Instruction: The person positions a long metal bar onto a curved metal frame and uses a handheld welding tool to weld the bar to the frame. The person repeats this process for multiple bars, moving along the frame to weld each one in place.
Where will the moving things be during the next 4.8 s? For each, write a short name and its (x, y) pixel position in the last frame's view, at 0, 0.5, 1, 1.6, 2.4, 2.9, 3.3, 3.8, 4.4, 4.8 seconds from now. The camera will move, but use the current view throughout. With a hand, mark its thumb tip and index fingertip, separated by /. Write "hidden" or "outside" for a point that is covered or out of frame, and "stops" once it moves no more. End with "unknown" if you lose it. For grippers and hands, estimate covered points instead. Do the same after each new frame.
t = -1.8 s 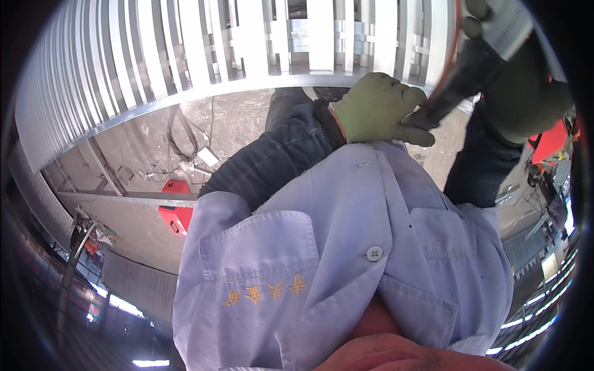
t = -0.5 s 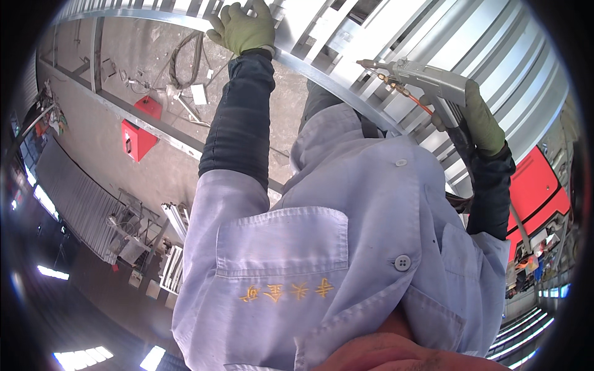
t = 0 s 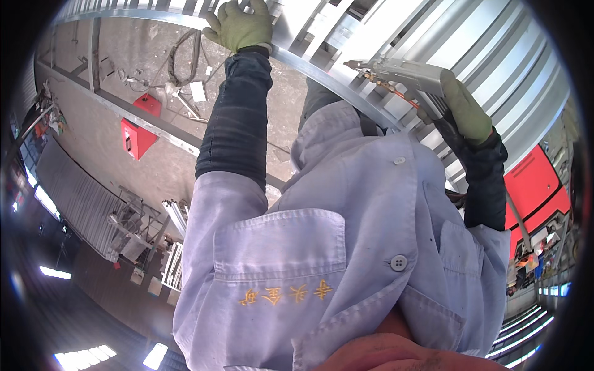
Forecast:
silver handheld welding gun: (415, 77) (402, 78) (398, 80) (398, 80) (403, 83) (409, 89) (413, 94) (420, 98) (441, 113) (438, 124)
left hand: outside/(239, 3) outside/(239, 3) outside/(238, 3) outside/(246, 9) outside/(238, 3) outside/(236, 2) outside/(237, 3) outside/(236, 2) outside (404, 60)/(406, 31)
right hand: (447, 70)/(415, 77) (429, 67)/(400, 77) (423, 75)/(395, 78) (420, 74)/(393, 76) (426, 80)/(393, 79) (431, 84)/(398, 86) (436, 89)/(404, 92) (442, 97)/(413, 97) (466, 120)/(437, 117) (443, 151)/(459, 130)

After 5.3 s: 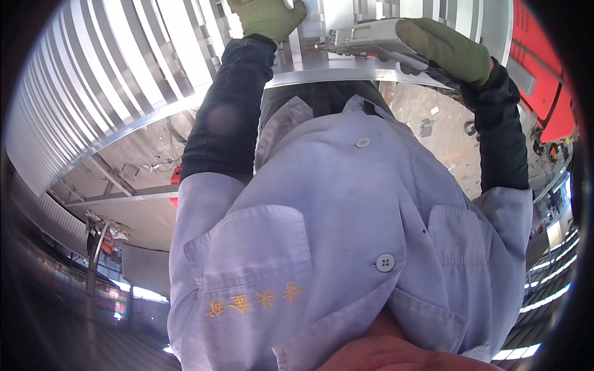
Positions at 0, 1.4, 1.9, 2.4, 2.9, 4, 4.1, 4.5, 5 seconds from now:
silver handheld welding gun: (376, 39) (354, 44) (354, 44) (351, 44) (351, 44) (391, 48) (388, 47) (363, 49) (367, 45)
left hand: (300, 6)/(277, 4) (302, 3)/outside (301, 5)/outside outside (299, 0)/outside outside outside (173, 68)/(169, 70) (170, 71)/(167, 73)
right hand: (415, 57)/(393, 30) (375, 41)/(361, 47) (374, 40)/(363, 45) (363, 35)/(356, 50) (363, 34)/(355, 49) (423, 60)/(404, 40) (417, 49)/(398, 41) (384, 47)/(380, 41) (401, 64)/(373, 35)

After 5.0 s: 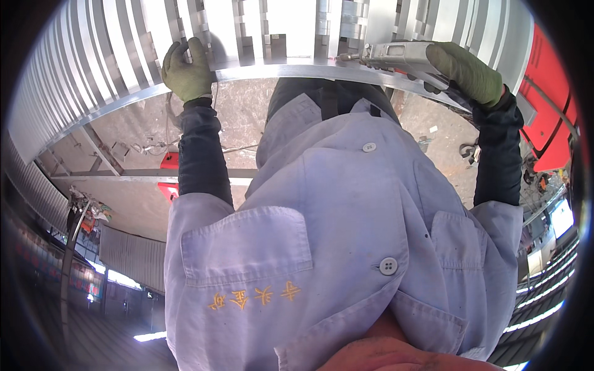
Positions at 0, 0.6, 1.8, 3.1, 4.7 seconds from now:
silver handheld welding gun: (405, 56) (401, 54) (414, 55) (407, 55) (380, 92)
right hand: (432, 79)/(414, 48) (421, 58)/(409, 48) (441, 57)/(422, 52) (429, 58)/(414, 49) (436, 113)/(386, 80)

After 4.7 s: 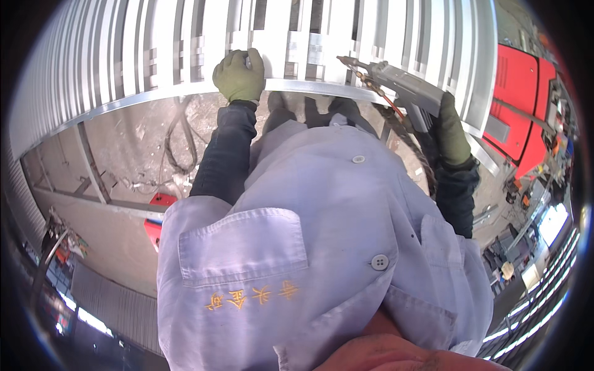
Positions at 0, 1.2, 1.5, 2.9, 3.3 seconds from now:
silver handheld welding gun: (411, 90) (404, 149) (402, 136) (425, 184) (437, 184)
left hand: (252, 51)/(247, 58) (250, 65)/(246, 69) (245, 64)/(240, 67) (254, 64)/(247, 69) (254, 63)/(249, 69)
right hand: (451, 90)/(410, 87) (416, 162)/(403, 147) (414, 143)/(404, 134) (429, 210)/(420, 174) (445, 224)/(434, 175)

